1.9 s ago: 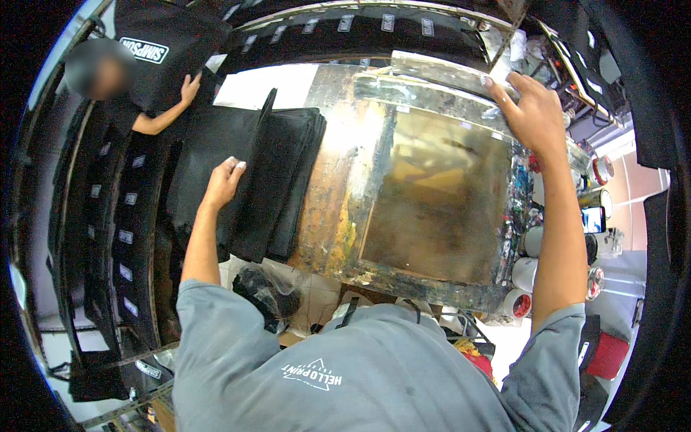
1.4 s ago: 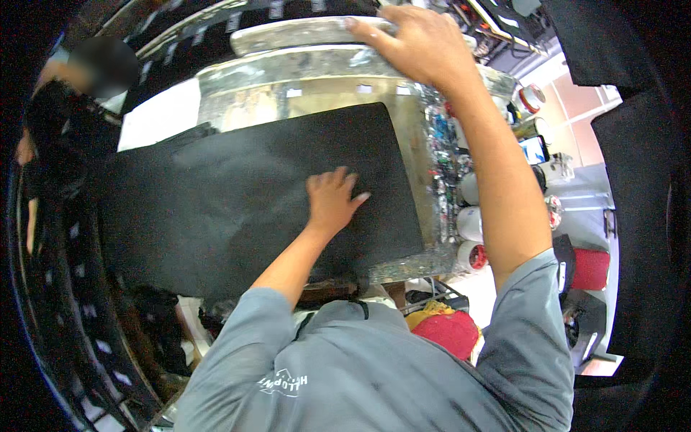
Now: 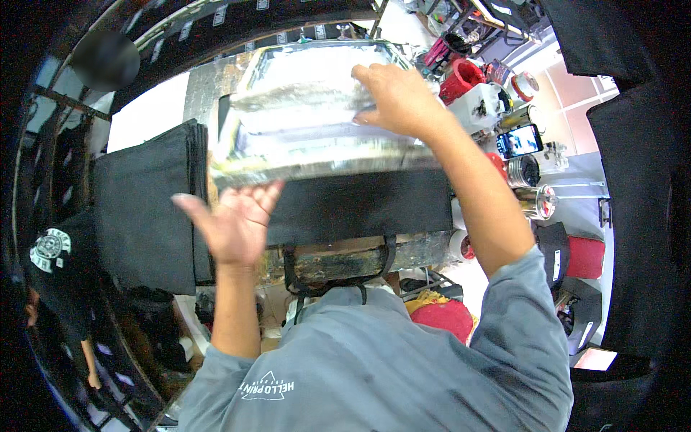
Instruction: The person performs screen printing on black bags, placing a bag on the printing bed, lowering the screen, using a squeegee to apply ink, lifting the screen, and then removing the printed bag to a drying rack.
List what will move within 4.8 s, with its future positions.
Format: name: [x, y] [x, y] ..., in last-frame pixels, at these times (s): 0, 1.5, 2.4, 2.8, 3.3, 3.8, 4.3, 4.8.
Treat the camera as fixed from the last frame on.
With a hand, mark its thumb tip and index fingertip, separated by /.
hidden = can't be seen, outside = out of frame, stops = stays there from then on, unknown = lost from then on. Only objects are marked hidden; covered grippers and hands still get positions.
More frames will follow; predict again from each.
screen printing frame: [329, 113] [333, 133] [335, 133] [335, 111] [315, 61] [314, 56] [309, 61] [314, 54]
wooden squeegee: [318, 99] [324, 123] [330, 201] [331, 156] [308, 28] [308, 24] [313, 29] [322, 24]
black tote bag: [335, 189] [335, 189] [335, 189] [335, 189] [334, 164] [255, 168] [170, 188] [134, 105]
left hand: [176, 198]/[247, 154] [302, 132]/[286, 124] [279, 226]/[258, 204] [251, 183]/[228, 162] [249, 213]/[220, 209] [127, 186]/[122, 188] [185, 209]/[182, 208] [258, 234]/[254, 228]
right hand: [354, 112]/[361, 77] [352, 126]/[347, 118] [342, 214]/[354, 181] [357, 172]/[364, 131] [354, 37]/[375, 16] [356, 31]/[379, 10] [364, 41]/[380, 13] [384, 36]/[391, 7]

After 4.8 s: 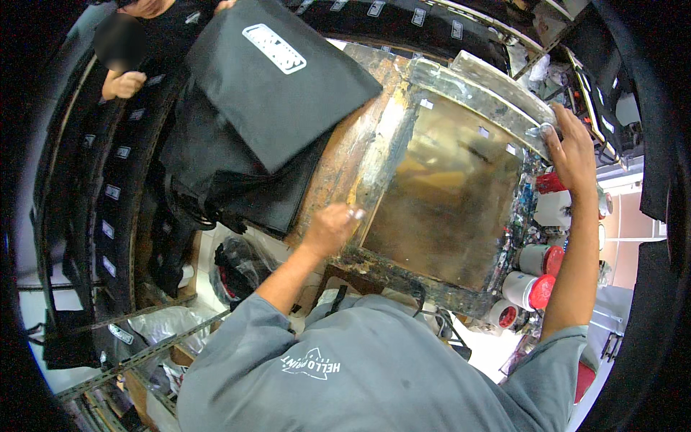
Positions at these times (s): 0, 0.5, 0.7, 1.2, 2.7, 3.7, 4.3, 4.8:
screen printing frame: [486, 103] [485, 98] [486, 98] [496, 106] [486, 152] [457, 165] stops
wooden squeegee: [507, 86] [508, 83] [508, 83] [508, 84] [475, 139] [454, 139] [443, 176] [430, 216]
black tote bag: [221, 167] [242, 150] [237, 146] [320, 168] [433, 205] stops
left hand: [356, 217]/[355, 211] [290, 168]/[278, 162] [279, 163]/[272, 157] [413, 187]/[406, 180] [337, 154]/[396, 147] [386, 192]/[377, 219] [419, 175]/[412, 160] [384, 222]/[373, 177]
right hand: [547, 126]/[556, 104] [544, 121]/[556, 102] [541, 121]/[556, 106] [537, 117]/[552, 105] [499, 164]/[513, 144] [473, 157]/[474, 138] [466, 189]/[464, 183] [442, 226]/[457, 210]

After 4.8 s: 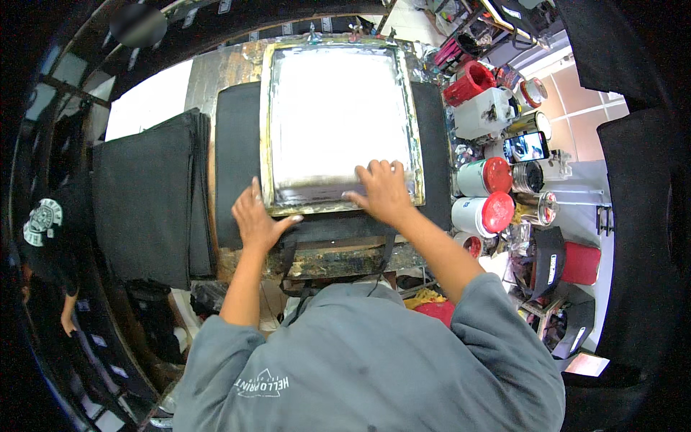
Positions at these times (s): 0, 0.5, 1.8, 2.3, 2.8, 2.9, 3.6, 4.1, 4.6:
screen printing frame: [341, 124] [338, 104] [321, 48] [316, 47] [320, 50] [321, 48] [355, 44] [356, 38] [341, 108]
wooden squeegee: [335, 189] [329, 142] [335, 14] [330, 13] [323, 17] [326, 16] [331, 11] [334, 1] [329, 99]
black tote bag: [335, 167] [335, 167] [138, 206] [98, 117] [98, 117] [98, 117] [98, 117] hidden hidden
black tote bag: [146, 200] [146, 200] hidden [145, 224] [140, 213] [144, 211] [312, 182] [319, 180] [333, 177]
left hand: [295, 216]/[260, 180] [266, 184]/[226, 154] [239, 236]/[236, 236] [181, 216]/[170, 212] [171, 209]/[168, 207] [187, 203]/[184, 200] [354, 212]/[342, 170] unknown
right hand: [352, 193]/[361, 169] [359, 156]/[381, 127] [383, 24]/[409, 10] [377, 20]/[408, 9] [371, 19]/[407, 7] [372, 20]/[407, 6] [353, 3]/[402, 19] outside/[407, 10] [373, 115]/[376, 82]

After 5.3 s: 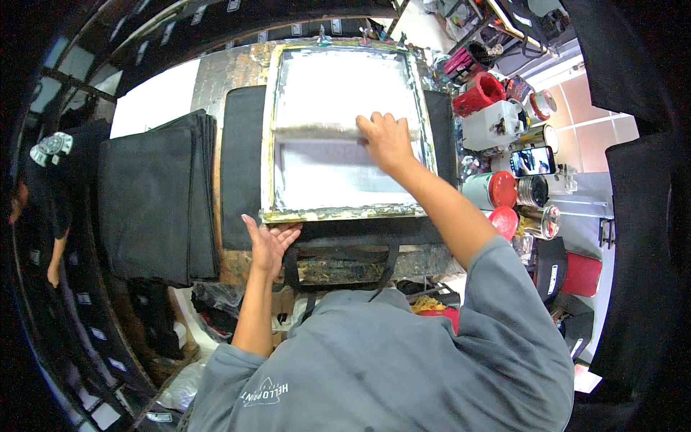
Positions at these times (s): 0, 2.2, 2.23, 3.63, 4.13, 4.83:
screen printing frame: [345, 130] [343, 105] [344, 99] [324, 79] [323, 77] [319, 70]
wooden squeegee: [340, 132] [341, 118] [337, 102] [332, 53] [332, 37] [329, 34]
black tote bag: [340, 173] [340, 173] [340, 173] [159, 207] [149, 127] [149, 127]
black tote bag: [153, 200] [153, 200] [153, 200] [153, 200] [153, 200] [133, 219]
left hand: [241, 217]/[278, 212] [255, 178]/[217, 150] [254, 177]/[214, 150] [130, 202]/[125, 203] [208, 210]/[203, 210] [177, 204]/[175, 201]
right hand: [367, 141]/[363, 126] [362, 140]/[398, 110] [364, 123]/[403, 97] [385, 59]/[420, 45] [383, 43]/[422, 42] [379, 39]/[416, 27]

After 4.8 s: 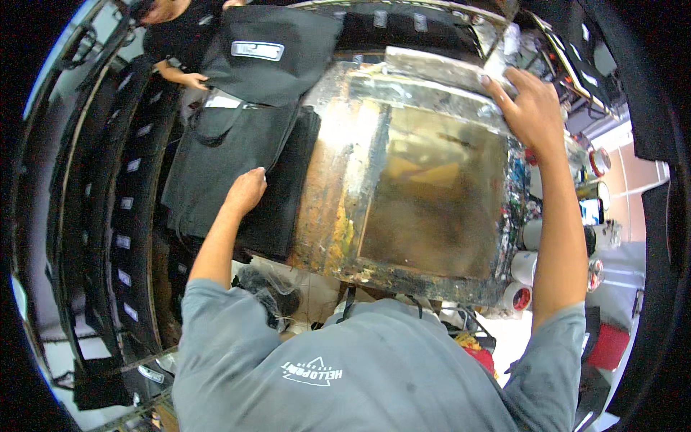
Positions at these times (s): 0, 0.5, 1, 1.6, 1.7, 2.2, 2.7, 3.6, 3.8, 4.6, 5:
screen printing frame: [437, 95] [470, 99] [475, 73] [472, 73] [474, 77] [463, 89] [475, 83] [496, 96] [477, 79] [439, 155] [438, 158]
wooden squeegee: [448, 69] [458, 67] [467, 42] [462, 41] [464, 41] [457, 54] [463, 52] [483, 62] [461, 44] [435, 157] [435, 167]
black tote bag: [229, 173] [395, 199] [420, 182] [432, 181] [434, 180] [431, 185] [429, 189] [433, 192] [428, 187] [424, 198] [424, 198]
left hand: [267, 180]/[265, 177] [466, 216]/[459, 193] [471, 206]/[462, 169] [484, 204]/[473, 168] [465, 229]/[464, 189] unknown
right hand: [486, 81]/[509, 77] [479, 73]/[504, 71] [481, 36]/[511, 65] [480, 33]/[513, 66] [484, 36]/[516, 65] [483, 62]/[508, 64] [483, 46]/[508, 69] [480, 46]/[505, 76] [480, 39]/[504, 60] [465, 183]/[468, 155] [457, 181]/[455, 165]

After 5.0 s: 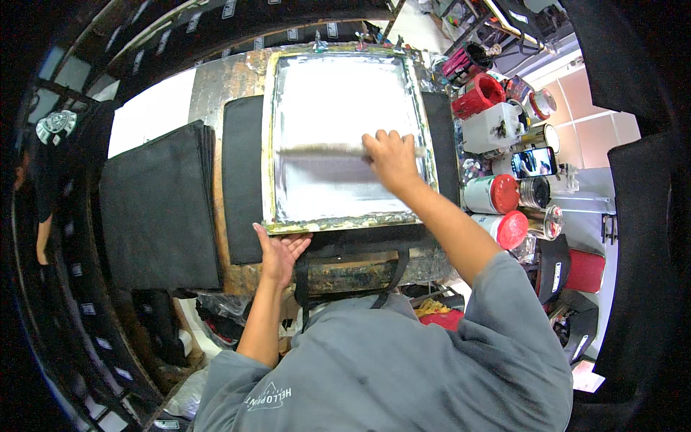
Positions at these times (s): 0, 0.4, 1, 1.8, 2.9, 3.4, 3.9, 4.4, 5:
screen printing frame: [348, 138] [346, 140] [346, 140] [344, 128] [344, 61] [335, 59] [335, 60] [330, 66] [354, 56]
wooden squeegee: [345, 151] [337, 100] [340, 184] [337, 171] [344, 22] [337, 26] [333, 30] [325, 31] [341, 16]
black tote bag: [341, 184] [341, 184] [341, 184] [341, 184] [151, 204] [120, 143] [120, 143] [120, 143] hidden
black tote bag: [157, 211] [157, 211] [157, 211] [157, 211] hidden [153, 231] [155, 226] [194, 216] [317, 193]
left hand: [253, 225]/[288, 223] [298, 157]/[279, 152] [322, 192]/[304, 182] [271, 209]/[239, 183] [185, 229]/[182, 229] [217, 218]/[190, 218] [208, 214]/[199, 216] [277, 204]/[266, 199] [378, 210]/[357, 170]
right hand: [374, 160]/[368, 143] [369, 110]/[367, 94] [374, 180]/[367, 175] [359, 180]/[391, 153] [399, 31]/[431, 17] [390, 26]/[425, 20] [384, 28]/[420, 24] [366, 28]/[408, 24] [371, 10]/[409, 9]

